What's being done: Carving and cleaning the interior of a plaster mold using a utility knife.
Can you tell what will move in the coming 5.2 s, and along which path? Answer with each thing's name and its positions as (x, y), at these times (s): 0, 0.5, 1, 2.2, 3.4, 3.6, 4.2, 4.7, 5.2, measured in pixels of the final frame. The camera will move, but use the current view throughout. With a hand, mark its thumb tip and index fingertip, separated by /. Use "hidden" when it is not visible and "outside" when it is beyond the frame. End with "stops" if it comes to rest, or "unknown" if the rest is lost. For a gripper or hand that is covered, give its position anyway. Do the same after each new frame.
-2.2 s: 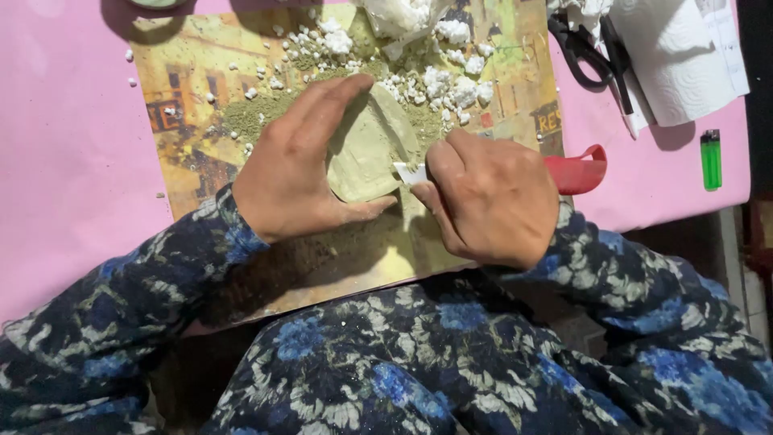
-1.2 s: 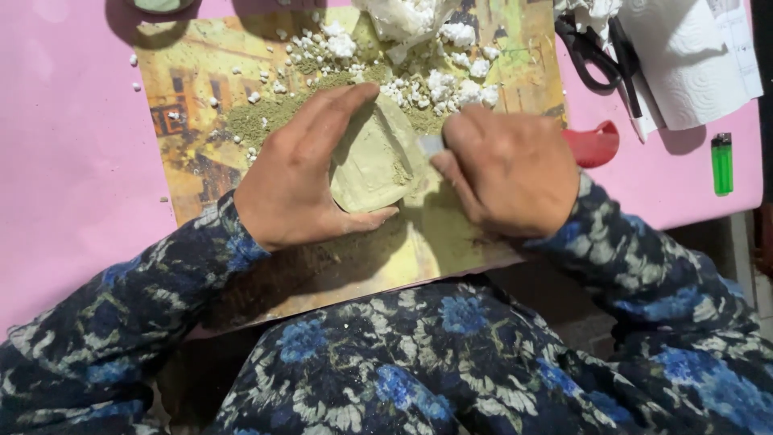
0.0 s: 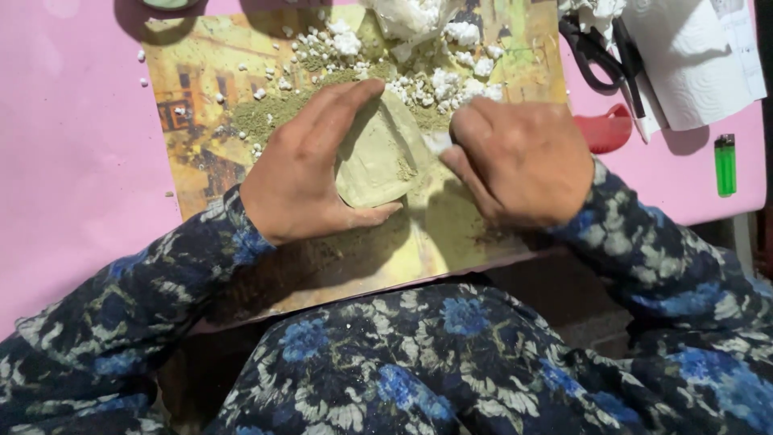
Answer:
pale green plaster mold: (380, 147) (383, 149) (382, 148) (380, 137) (366, 114) (365, 114) (364, 114) (381, 107) (380, 107)
red utility knife: (529, 135) (530, 136) (526, 137) (561, 160) (535, 182) (536, 181) (532, 175) (496, 96) (493, 120)
left hand: (393, 211)/(376, 82) (393, 211)/(381, 84) (393, 211)/(381, 82) (411, 188)/(409, 112) (402, 193)/(386, 63) (404, 154)/(408, 66) (409, 181)/(304, 36) (395, 160)/(364, 47) (396, 160)/(364, 49)
right hand: (448, 152)/(480, 149) (443, 151)/(474, 143) (441, 151)/(472, 145) (503, 146)/(527, 158) (493, 163)/(507, 173) (491, 163)/(507, 175) (482, 156)/(471, 163) (438, 68)/(463, 90) (435, 91)/(463, 117)

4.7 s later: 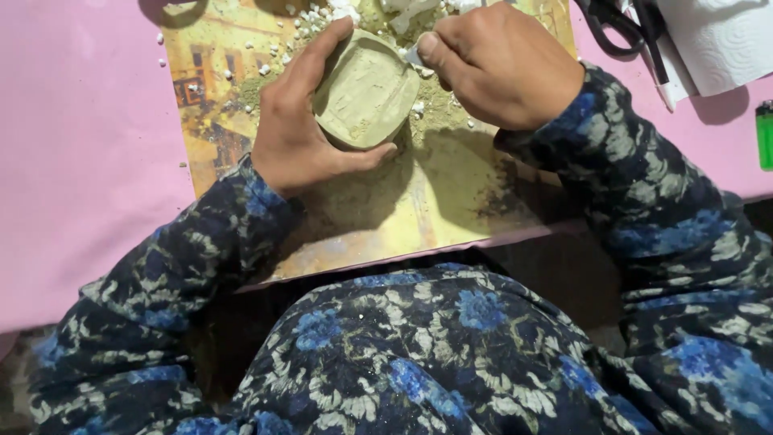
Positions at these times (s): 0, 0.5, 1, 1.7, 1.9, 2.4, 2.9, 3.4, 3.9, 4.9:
pale green plaster mold: (366, 91) (366, 90) (366, 91) (368, 93) (367, 93) (369, 91) (369, 92) (368, 91) (369, 91) (324, 104)
red utility knife: (489, 70) (487, 96) (490, 101) (490, 92) (490, 89) (492, 95) (491, 102) (487, 106) (486, 110) (541, 102)
left hand: (387, 145)/(342, 28) (389, 146)/(342, 30) (388, 147)/(342, 30) (390, 149)/(345, 31) (389, 149)/(348, 28) (391, 147)/(346, 30) (389, 151)/(348, 25) (391, 149)/(351, 23) (389, 149)/(348, 23) (396, 142)/(415, 78)
right hand: (422, 44)/(454, 66) (422, 69)/(457, 95) (422, 72)/(454, 103) (422, 64)/(453, 94) (423, 60)/(456, 88) (424, 62)/(459, 103) (427, 68)/(460, 101) (421, 72)/(454, 102) (420, 74)/(450, 104) (480, 49)/(495, 93)

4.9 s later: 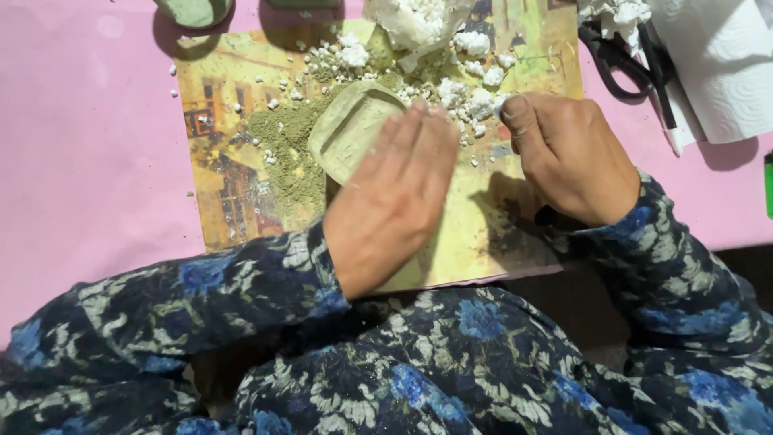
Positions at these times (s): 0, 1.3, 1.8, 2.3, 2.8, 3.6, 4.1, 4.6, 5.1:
pale green plaster mold: (360, 134) (387, 148) stops
red utility knife: (558, 147) (501, 156) (502, 150) (507, 168) (517, 164) (505, 182) (509, 188) (503, 186) (514, 196)
left hand: (422, 172)/(445, 118) (393, 205)/(398, 68) (389, 206)/(399, 70) (391, 204)/(400, 71) (394, 206)/(399, 77) (394, 201)/(398, 73) (392, 203)/(397, 73) (394, 204)/(401, 76) (395, 203)/(403, 74)
right hand: (507, 97)/(515, 134) (434, 142)/(466, 148) (437, 137)/(471, 150) (443, 153)/(478, 169) (452, 145)/(486, 168) (443, 163)/(476, 181) (447, 172)/(481, 194) (445, 166)/(473, 183) (451, 180)/(483, 198)

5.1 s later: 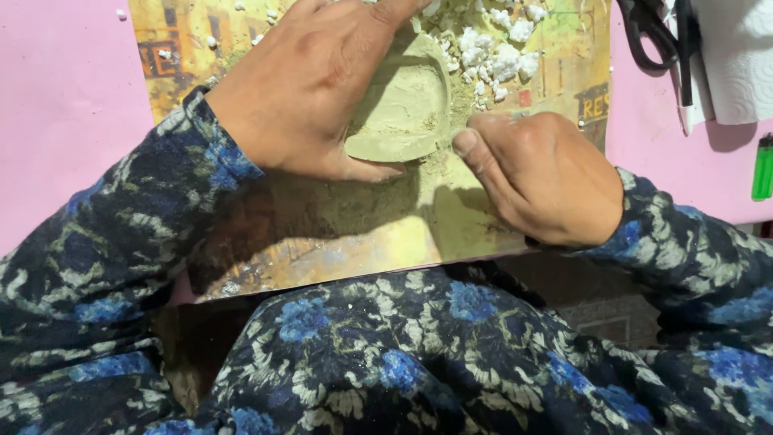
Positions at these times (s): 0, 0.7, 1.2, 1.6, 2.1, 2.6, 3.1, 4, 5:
pale green plaster mold: (396, 98) (396, 101) (371, 89) (371, 89) (388, 74) (392, 86) (393, 80) (396, 72) (391, 76)
red utility knife: (531, 166) (517, 176) (562, 126) (575, 130) (563, 54) (562, 58) (566, 53) (524, 127) (514, 132)
left hand: (393, 165)/outside (392, 165)/outside (420, 160)/(453, 97) (432, 153)/(456, 91) (427, 138)/outside (339, 151)/outside (378, 165)/outside (399, 148)/(394, 0) (398, 148)/(382, 7)
right hand: (462, 141)/(493, 164) (444, 148)/(476, 166) (503, 76)/(524, 114) (517, 77)/(525, 116) (490, 19)/(513, 46) (482, 38)/(500, 61) (481, 31)/(488, 40) (440, 113)/(483, 125) (443, 103)/(470, 126)

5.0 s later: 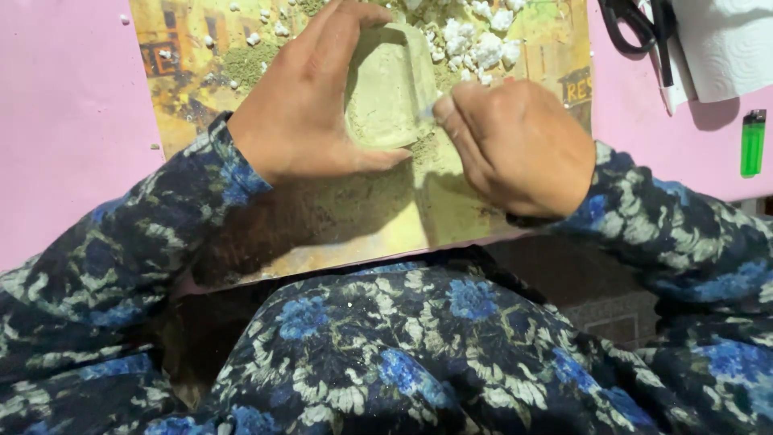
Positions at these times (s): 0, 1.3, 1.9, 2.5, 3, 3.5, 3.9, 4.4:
pale green plaster mold: (386, 87) (397, 78) (366, 88) (384, 101) (386, 101) (384, 96) (376, 99) (384, 94)
red utility knife: (507, 135) (504, 159) (585, 106) (567, 97) (580, 88) (570, 77) (529, 59) (494, 40)
left hand: (396, 155)/(376, 23) (416, 138)/outside (414, 137)/(438, 81) (386, 178)/(386, 9) (385, 130)/(428, 54) (430, 159)/outside (391, 182)/outside (395, 154)/(372, 18)
right hand: (438, 110)/(465, 131) (442, 127)/(469, 160) (519, 57)/(541, 91) (500, 67)/(506, 93) (512, 60)/(530, 86) (496, 53)/(512, 74) (450, 47)/(485, 62) (413, 36)/(449, 43)

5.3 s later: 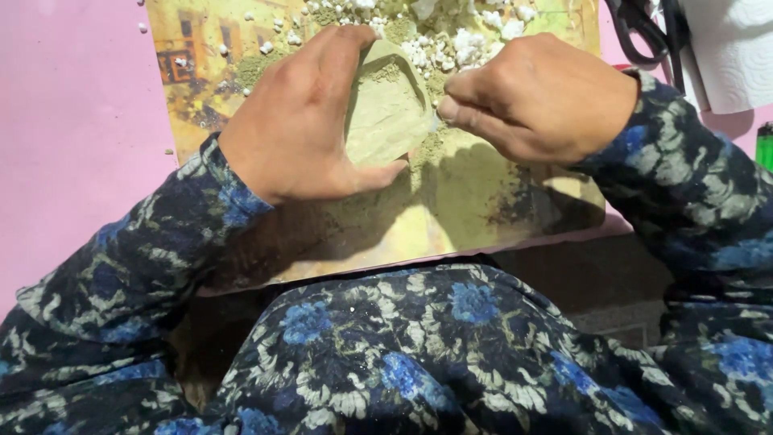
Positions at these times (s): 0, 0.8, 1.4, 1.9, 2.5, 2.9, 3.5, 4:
pale green plaster mold: (384, 105) (429, 106) (441, 101) (445, 102) (449, 101) (448, 101) (447, 100) (400, 107)
red utility knife: (531, 99) (606, 86) (605, 90) (608, 92) (625, 103) (636, 95) (632, 112) (581, 101)
left hand: (396, 162)/(368, 30) (437, 166)/(420, 39) (444, 165)/(447, 29) (447, 168)/(453, 32) (451, 170)/(461, 28) (451, 169)/(452, 32) (452, 169)/(457, 29) (419, 164)/(390, 44)
right hand: (444, 113)/(490, 115) (493, 80)/(512, 86) (482, 90)/(520, 100) (484, 97)/(520, 107) (490, 110)/(525, 123) (490, 107)/(524, 108) (490, 111)/(532, 126) (489, 113)/(526, 116)

